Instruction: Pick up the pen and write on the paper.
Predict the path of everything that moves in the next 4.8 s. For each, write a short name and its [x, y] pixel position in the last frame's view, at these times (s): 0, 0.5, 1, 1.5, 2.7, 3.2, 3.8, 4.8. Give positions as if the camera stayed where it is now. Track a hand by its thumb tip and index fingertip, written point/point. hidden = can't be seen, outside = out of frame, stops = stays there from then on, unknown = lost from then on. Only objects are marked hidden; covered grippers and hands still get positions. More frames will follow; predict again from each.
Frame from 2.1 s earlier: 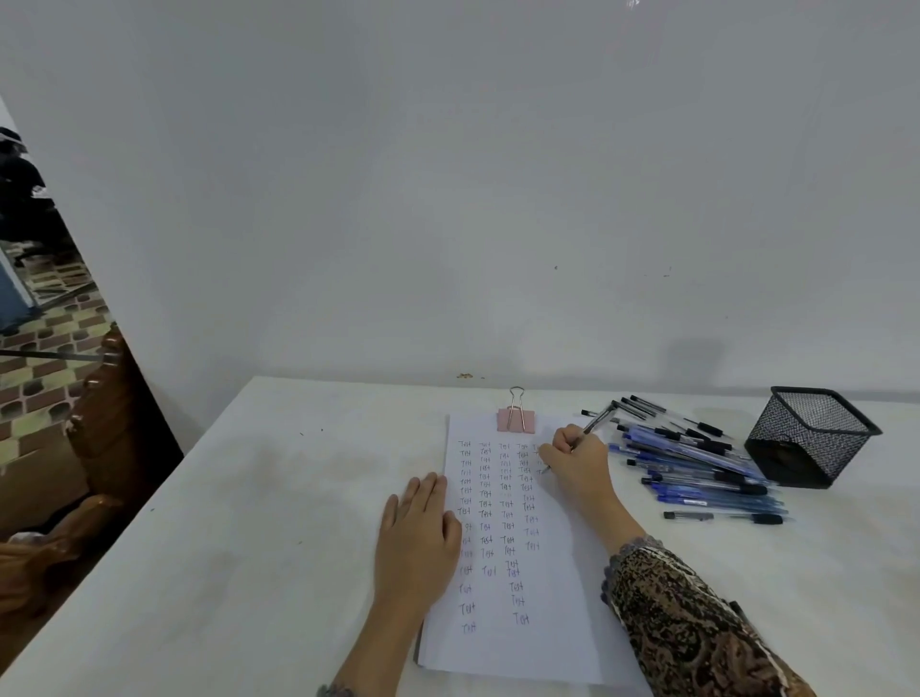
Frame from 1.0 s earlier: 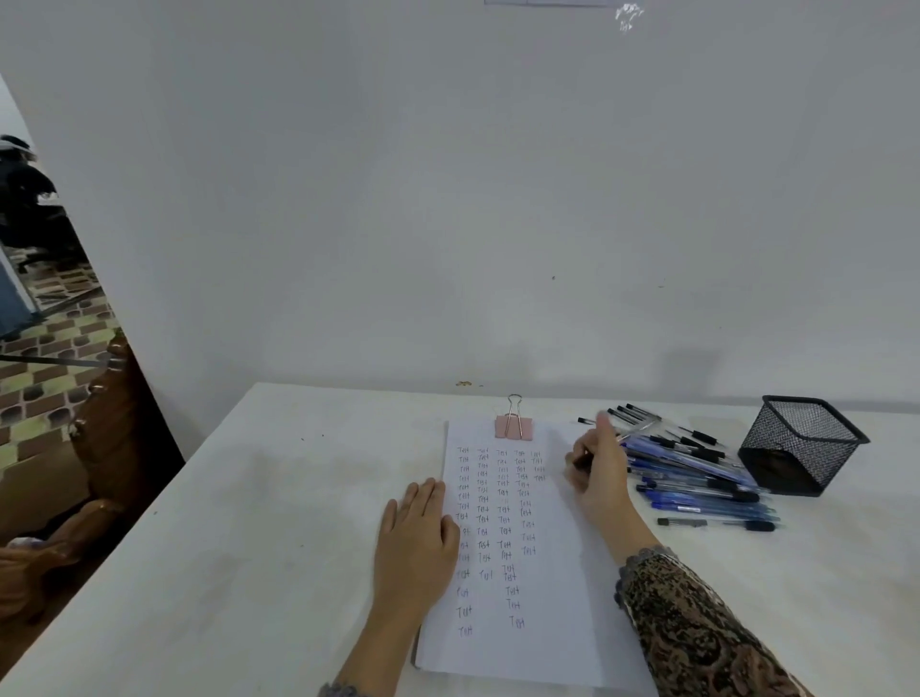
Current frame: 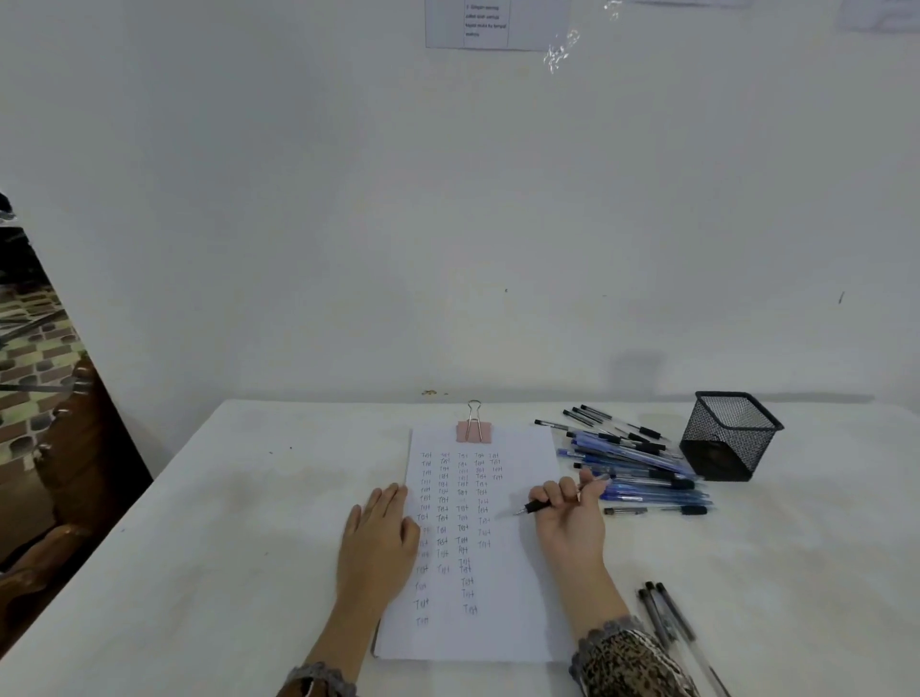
clear pen with black grip: [563, 496] [694, 617] [682, 618] [676, 605] stops
clear pen with black grip: [657, 510] [657, 510] [657, 510] [657, 510] [556, 471] [539, 445] [534, 450] [544, 450]
right hand: [601, 475]/[582, 473] [653, 588]/[670, 584] [624, 580]/[663, 580] [642, 522]/[657, 519] [604, 443]/[573, 441] [518, 430]/[515, 438] [503, 470]/[527, 463] [512, 466]/[532, 464]

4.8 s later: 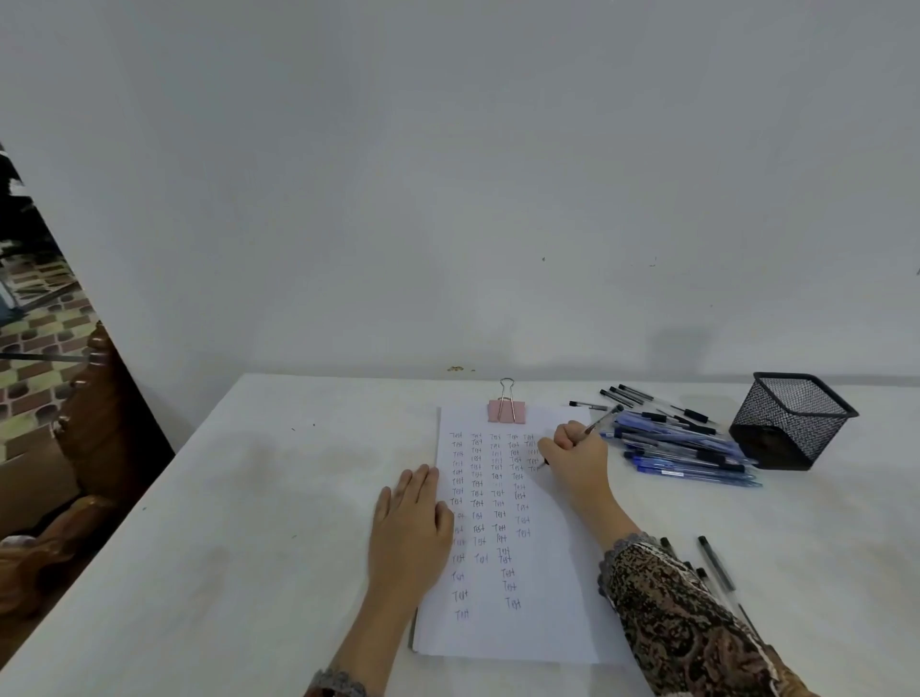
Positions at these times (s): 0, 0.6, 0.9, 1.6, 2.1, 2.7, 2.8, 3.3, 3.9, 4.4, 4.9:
clear pen with black grip: [585, 433] [599, 441] [581, 452] [704, 494] [759, 612] stops
clear pen with black grip: [687, 458] [687, 458] [687, 458] [687, 458] [687, 458] [680, 450] [679, 449] [690, 399] [590, 452] [585, 434] [585, 437]
right hand: [549, 449]/[574, 448] [614, 406]/[590, 429] [596, 432]/[584, 435] [682, 465]/[672, 468] [723, 549]/[736, 561] [663, 445]/[662, 433] [663, 447]/[660, 432] [667, 381]/[681, 376] [641, 410]/[602, 405] [546, 436]/[555, 432] [545, 460]/[571, 454]

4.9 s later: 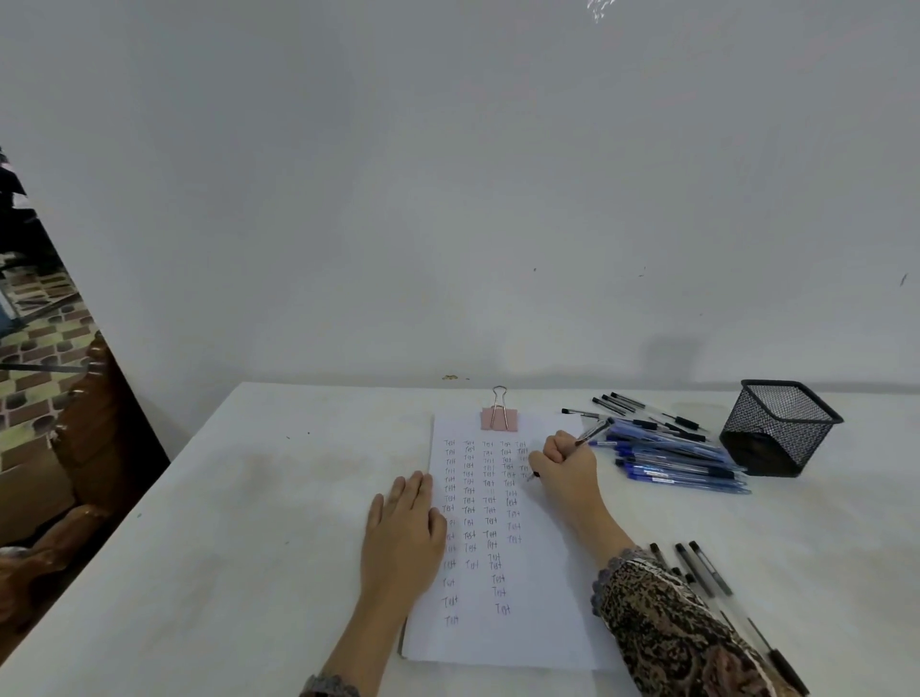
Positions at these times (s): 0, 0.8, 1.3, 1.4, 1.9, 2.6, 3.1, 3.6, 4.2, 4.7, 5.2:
clear pen with black grip: [576, 444] [574, 444] [577, 445] [575, 443] [581, 465] [736, 538] [741, 588] stops
blue ballpoint pen: [684, 477] [684, 477] [684, 477] [684, 477] [684, 477] [684, 477] [684, 477] [686, 477] [622, 456] [587, 466] [581, 448]
right hand: [537, 466]/[562, 461] [540, 466]/[564, 462] [545, 465]/[565, 460] [545, 465]/[566, 461] [590, 444]/[580, 446] [727, 534]/[716, 526] [693, 489]/[677, 478] [662, 477]/[660, 460] [680, 427]/[631, 444] [615, 428]/[574, 414] [540, 445]/[551, 445]

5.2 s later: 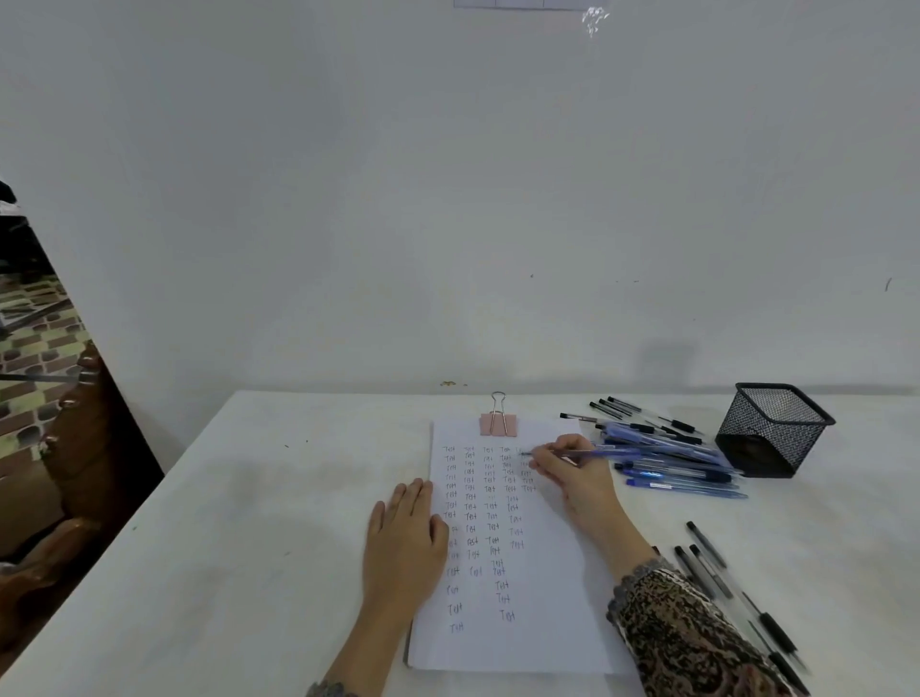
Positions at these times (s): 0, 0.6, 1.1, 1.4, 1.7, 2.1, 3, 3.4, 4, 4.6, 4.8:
blue ballpoint pen: [581, 453] [564, 458] [564, 459] [565, 460] [570, 459] [568, 456] [600, 489] [613, 485] [763, 615] stops
right hand: [540, 450]/[551, 450] [530, 483]/[555, 473] [533, 483]/[555, 474] [536, 483]/[557, 475] [538, 481]/[559, 473] [539, 480]/[560, 476] [616, 458]/[595, 455] [616, 458]/[600, 457] [726, 578]/[725, 573] [659, 484]/[652, 473] [654, 465]/[645, 462]

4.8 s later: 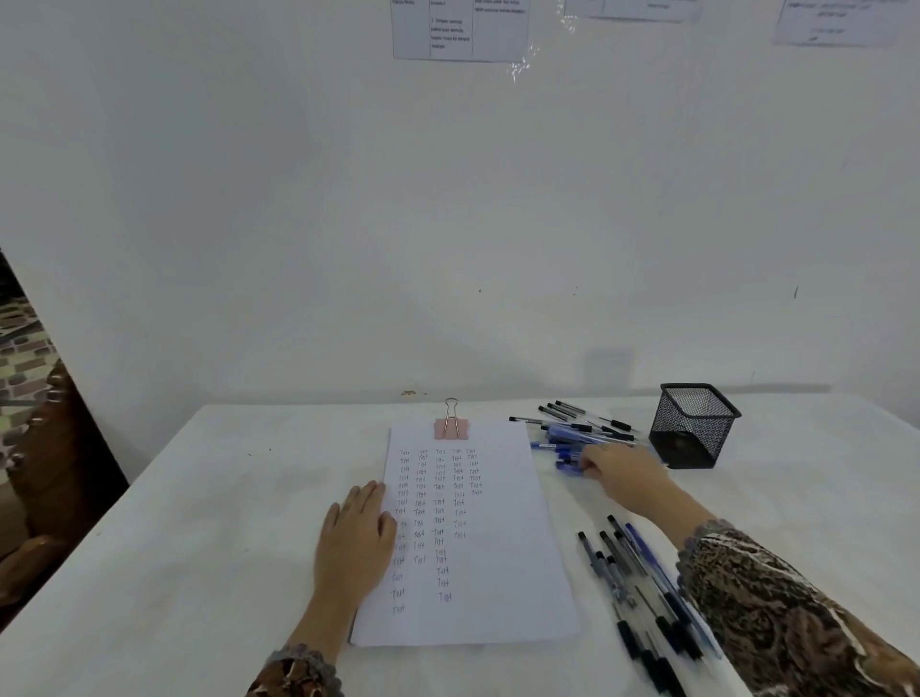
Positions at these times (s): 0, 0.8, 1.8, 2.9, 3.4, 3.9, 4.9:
blue ballpoint pen: [609, 467] [522, 469] [507, 461] [513, 461] [533, 466] [538, 484] [662, 576]
right hand: [587, 459]/[582, 457] [540, 422]/[519, 420] [480, 486]/[501, 476] [490, 482]/[509, 477] [553, 443]/[527, 451] [555, 456]/[538, 459] [593, 458]/[583, 449]

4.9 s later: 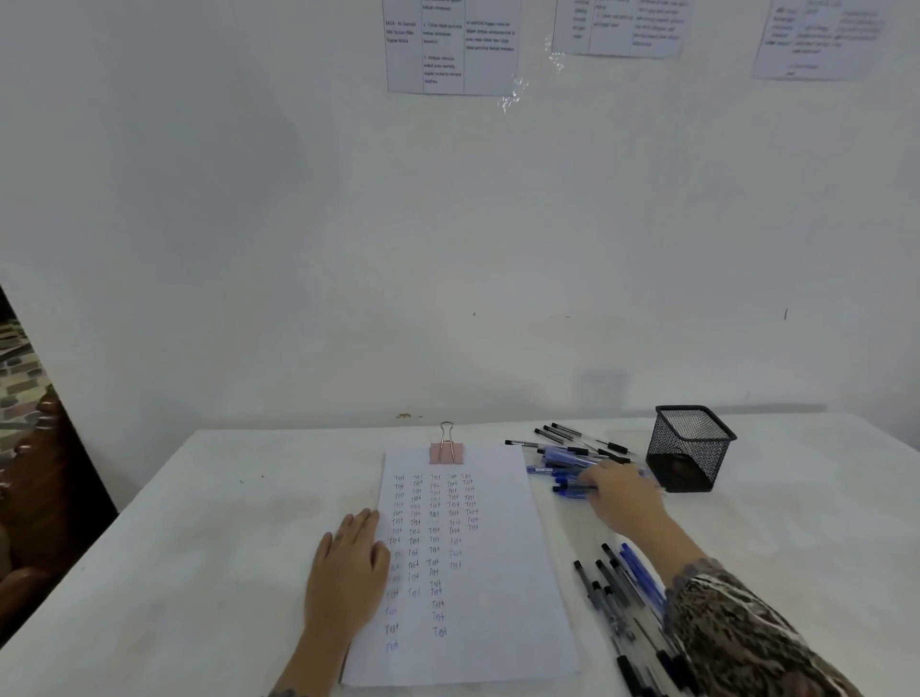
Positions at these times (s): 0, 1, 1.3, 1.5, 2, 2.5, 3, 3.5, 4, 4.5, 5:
clear pen with black grip: [604, 489] [537, 481] [522, 497] [512, 484] [511, 493] [503, 491] [508, 494] [509, 492] [527, 493] [523, 515] [656, 541]
right hand: [590, 483]/[580, 473] [583, 440]/[554, 440] [542, 468]/[503, 461] [527, 456]/[493, 472] [483, 513]/[504, 506] [477, 516]/[498, 510] [484, 514]/[503, 510] [487, 513]/[504, 511] [554, 466]/[523, 486] [544, 486]/[529, 481] [637, 524]/[637, 517]

